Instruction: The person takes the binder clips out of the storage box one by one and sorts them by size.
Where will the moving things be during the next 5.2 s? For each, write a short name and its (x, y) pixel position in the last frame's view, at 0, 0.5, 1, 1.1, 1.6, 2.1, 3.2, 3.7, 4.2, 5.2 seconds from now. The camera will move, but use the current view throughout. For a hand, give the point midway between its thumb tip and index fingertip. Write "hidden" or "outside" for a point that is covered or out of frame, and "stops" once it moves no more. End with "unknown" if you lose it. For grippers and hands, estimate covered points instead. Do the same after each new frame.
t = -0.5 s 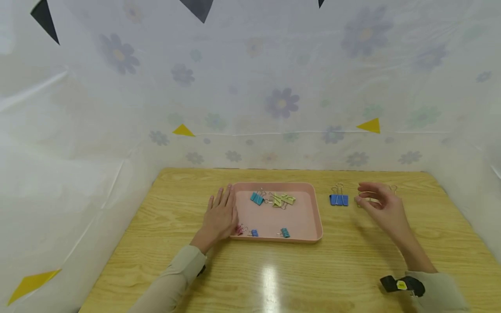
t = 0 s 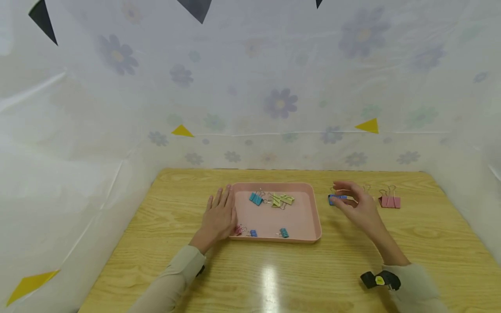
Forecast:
medium yellow binder clip: (287, 200) (287, 200) (287, 200) (287, 200) (287, 200) (286, 201) (287, 196) (293, 194) (301, 196) (318, 210)
right hand: (335, 192) (307, 192) (291, 194) (289, 195) (288, 198) (285, 202) (288, 193) (295, 192) (303, 196) (322, 209)

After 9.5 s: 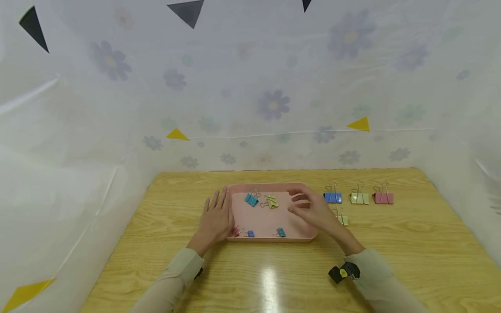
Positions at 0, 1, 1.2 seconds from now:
right hand: (290, 200) (271, 199) (273, 200)

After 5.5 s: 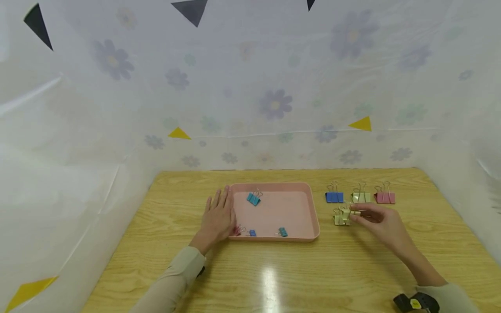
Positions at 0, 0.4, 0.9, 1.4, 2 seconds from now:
medium yellow binder clip: (351, 214) (361, 216) (367, 221) stops
right hand: (353, 213) (363, 214) (369, 219) (372, 221) (377, 208)

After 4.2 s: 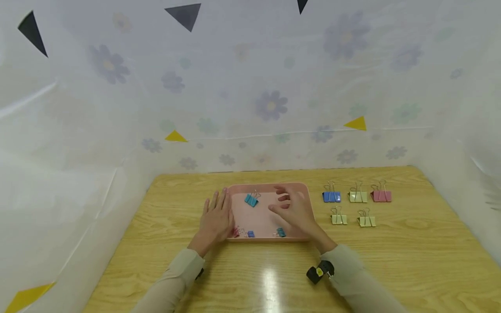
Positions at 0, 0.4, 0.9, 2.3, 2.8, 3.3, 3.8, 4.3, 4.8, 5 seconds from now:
medium teal binder clip: (251, 200) (251, 200) (251, 200) (251, 202) (253, 203) (259, 205) (264, 206) (274, 206) (288, 212) (294, 213)
right hand: (274, 196) (264, 196) (255, 197) (252, 204) (255, 204) (260, 204) (267, 204) (277, 205) (291, 211) (297, 212)

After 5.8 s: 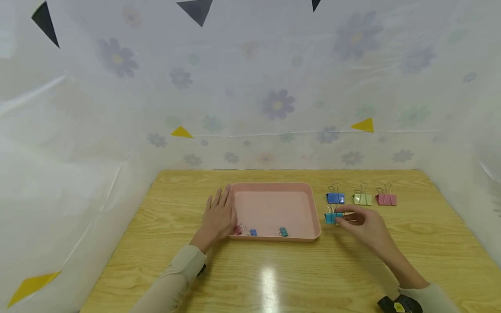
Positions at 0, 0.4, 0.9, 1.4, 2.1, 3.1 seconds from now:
medium teal binder clip: (333, 218) (353, 219) (376, 217) (388, 218) (398, 224) (399, 225)
right hand: (338, 216) (358, 217) (382, 216) (395, 217) (403, 223) (402, 210)

